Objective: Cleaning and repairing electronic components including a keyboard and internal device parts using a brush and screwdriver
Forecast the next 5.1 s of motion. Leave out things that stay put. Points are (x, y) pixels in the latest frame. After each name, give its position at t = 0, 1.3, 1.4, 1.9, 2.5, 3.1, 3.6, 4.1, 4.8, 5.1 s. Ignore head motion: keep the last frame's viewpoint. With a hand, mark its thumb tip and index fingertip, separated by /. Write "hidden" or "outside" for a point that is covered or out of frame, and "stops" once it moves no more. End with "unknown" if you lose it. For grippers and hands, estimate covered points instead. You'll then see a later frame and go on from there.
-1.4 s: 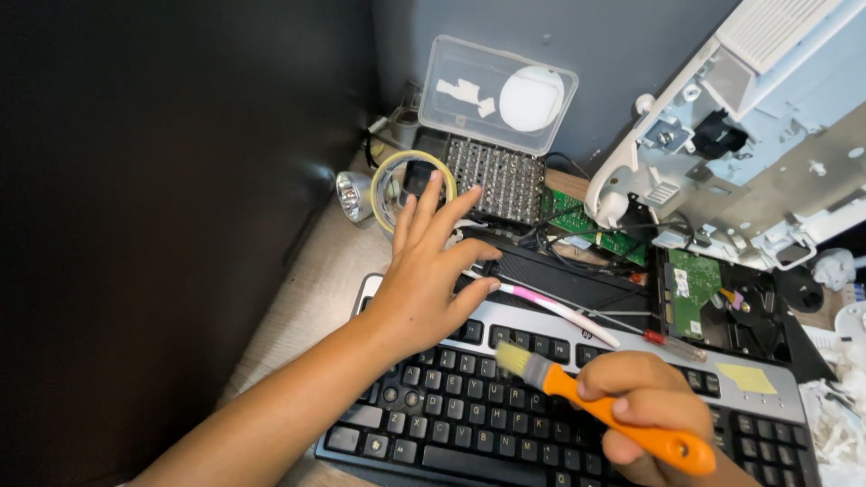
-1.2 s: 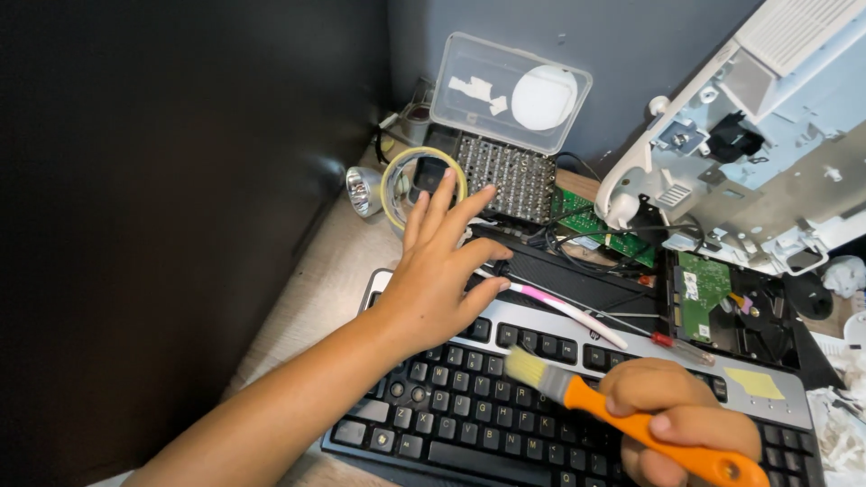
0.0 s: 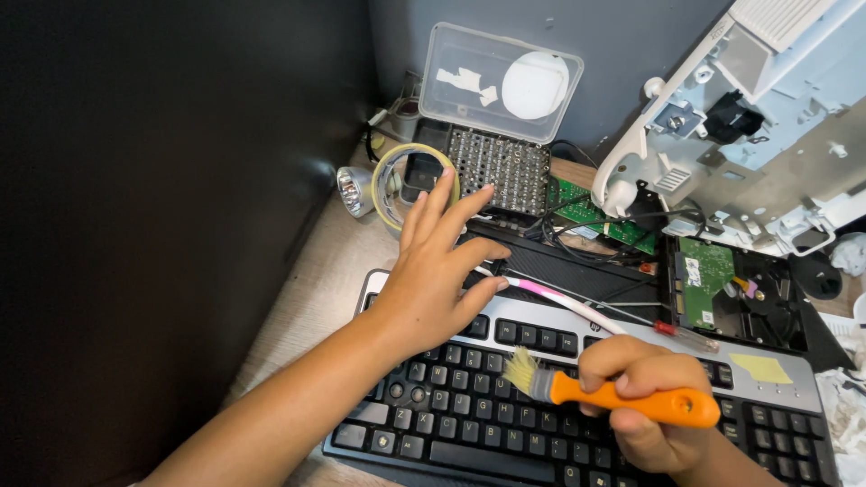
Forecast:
orange-handled paintbrush: (602, 395) (628, 239) (628, 238) (602, 249) (584, 265) stops
pink and white toothbrush: (549, 294) (549, 294) (549, 294) (549, 294) (549, 294) (535, 290) (557, 255) (550, 259) (551, 269) (551, 261)
black keycap: (498, 268) (486, 244) (488, 246) (482, 230) (473, 226) (481, 235) (466, 217) stops
left hand: (502, 281)/(502, 261) (492, 257)/(490, 240) (498, 261)/(489, 245) (480, 238)/(490, 220) (477, 239)/(477, 222) (483, 248)/(481, 225) (471, 229)/(471, 210) (467, 227)/(474, 213) (467, 227)/(481, 207) (466, 228)/(468, 203)
right hand: (624, 414)/(627, 389) (653, 235)/(690, 225) (677, 223)/(708, 220) (650, 234)/(655, 227) (578, 286)/(569, 282) (554, 308)/(550, 285) (586, 287)/(584, 265) (589, 291)/(566, 262) (571, 303)/(555, 255) (575, 300)/(561, 248)

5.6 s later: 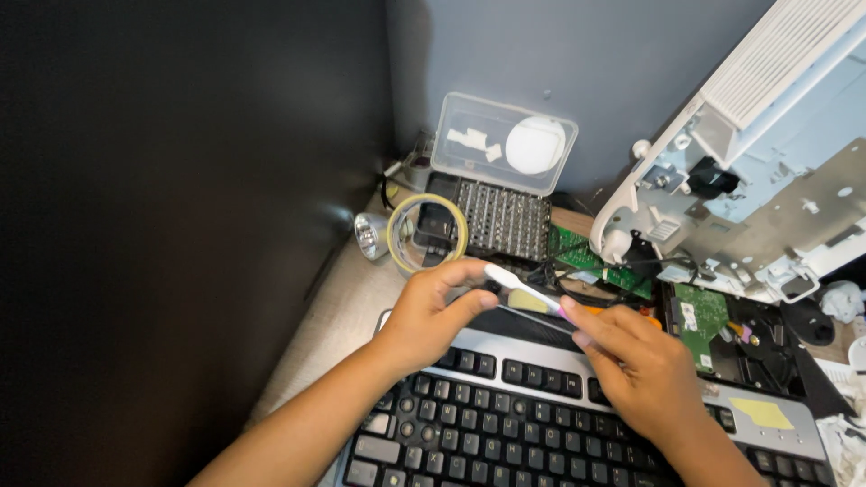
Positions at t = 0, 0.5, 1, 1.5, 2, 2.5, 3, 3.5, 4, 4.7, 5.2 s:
pink and white toothbrush: (559, 310) (597, 398) (607, 389) (592, 411) (591, 370) (567, 457) outside stops
black keycap: (486, 285) (485, 272) (489, 275) (492, 277) (491, 279) (508, 310) (521, 352) (530, 375) hidden hidden hidden
left hand: (494, 297)/(503, 277) (488, 282)/(496, 268) (493, 286)/(498, 273) (495, 289)/(498, 274) (494, 294)/(496, 273) (520, 333)/(509, 303) (506, 352)/(511, 350) (539, 393)/(531, 365) (538, 426)/(529, 365) (524, 383)/(523, 352) (525, 375)/(517, 352)
right hand: (586, 338)/(568, 303) (620, 397)/(612, 399) (648, 399)/(646, 389) (624, 420)/(622, 411) (620, 386)/(627, 374) (589, 461)/(602, 456) (553, 405)/(548, 375) (543, 405)/(537, 377) (539, 414)/(527, 400) (525, 417)/(527, 401) (520, 415)/(531, 419)

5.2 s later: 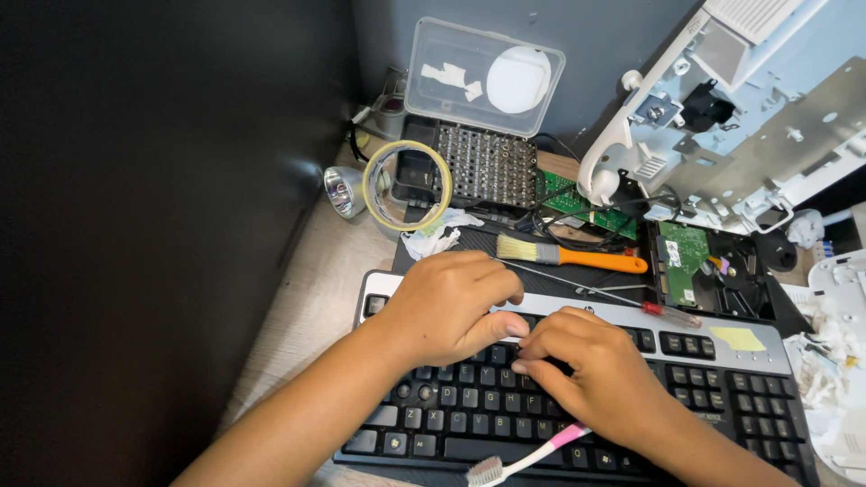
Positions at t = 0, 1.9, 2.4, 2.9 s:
left hand: (523, 324)/(510, 302) (505, 280)/(503, 291) (530, 332)/(537, 314) (513, 334)/(523, 319)

